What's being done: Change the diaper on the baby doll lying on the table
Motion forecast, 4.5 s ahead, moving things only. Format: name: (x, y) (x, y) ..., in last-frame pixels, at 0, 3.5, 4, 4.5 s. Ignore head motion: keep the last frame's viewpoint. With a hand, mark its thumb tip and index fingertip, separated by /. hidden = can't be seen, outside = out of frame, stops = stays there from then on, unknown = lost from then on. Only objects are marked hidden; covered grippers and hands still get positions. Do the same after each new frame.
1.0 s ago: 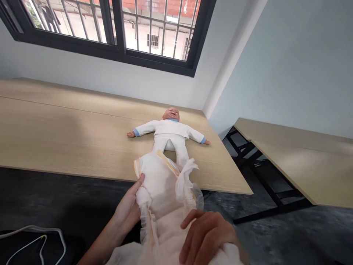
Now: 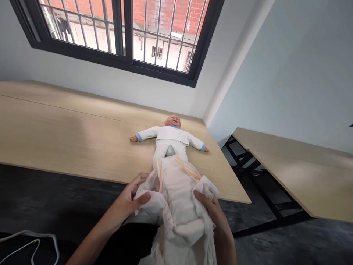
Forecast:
baby doll in white outfit: (172, 141) (174, 134) (172, 141) (171, 141)
white disposable diaper: (179, 210) hidden hidden (163, 178)
left hand: (154, 191)/(155, 178) (181, 109)/(195, 117) (176, 136)/(191, 143) (161, 156)/(174, 160)

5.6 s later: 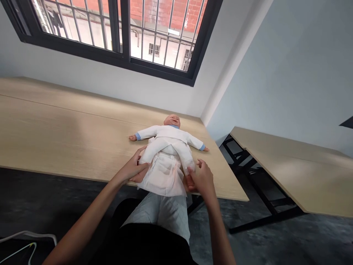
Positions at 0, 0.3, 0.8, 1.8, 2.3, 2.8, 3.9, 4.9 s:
white disposable diaper: (165, 172) (166, 170) (166, 153) (168, 147) stops
left hand: (152, 163)/(148, 146) (155, 164)/(153, 147) (160, 151)/(162, 147) (185, 152)/(188, 149) (186, 150)/(185, 150) stops
right hand: (187, 167)/(194, 161) (163, 195)/(156, 181) (173, 151)/(169, 148) (190, 131)/(189, 133) (187, 153)/(185, 146) (191, 144)/(191, 142) (187, 143)/(190, 139) (191, 147)/(192, 147)

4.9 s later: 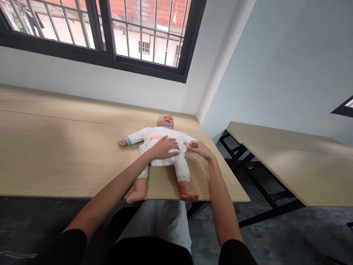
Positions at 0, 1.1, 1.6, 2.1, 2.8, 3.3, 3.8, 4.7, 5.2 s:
left hand: (179, 153)/(179, 152) (181, 155)/(176, 136) (171, 145)/(170, 131) (167, 143)/(171, 136) (165, 137)/(164, 136) (144, 154)/(145, 146) (140, 139)/(138, 138) (140, 142)/(137, 145) (136, 142)/(135, 143)
right hand: (186, 149)/(187, 148) (173, 139)/(176, 139) (165, 141)/(170, 139) (173, 135)/(175, 137) (169, 138)/(171, 140) (172, 137)/(172, 140) (171, 137)/(172, 140) (145, 146)/(143, 145) (151, 140)/(148, 141)

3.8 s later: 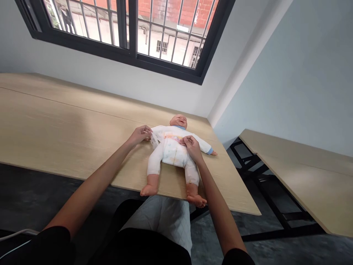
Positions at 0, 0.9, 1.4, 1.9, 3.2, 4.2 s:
left hand: (154, 135)/(151, 134) (154, 138)/(150, 141) (149, 138)/(148, 139) (155, 139)/(155, 139) (171, 143)/(174, 145) (172, 144)/(175, 144)
right hand: (184, 137)/(184, 140) (158, 142)/(155, 141) (163, 137)/(160, 138) (157, 139)/(158, 140) (190, 132)/(187, 133) (183, 144)/(182, 143)

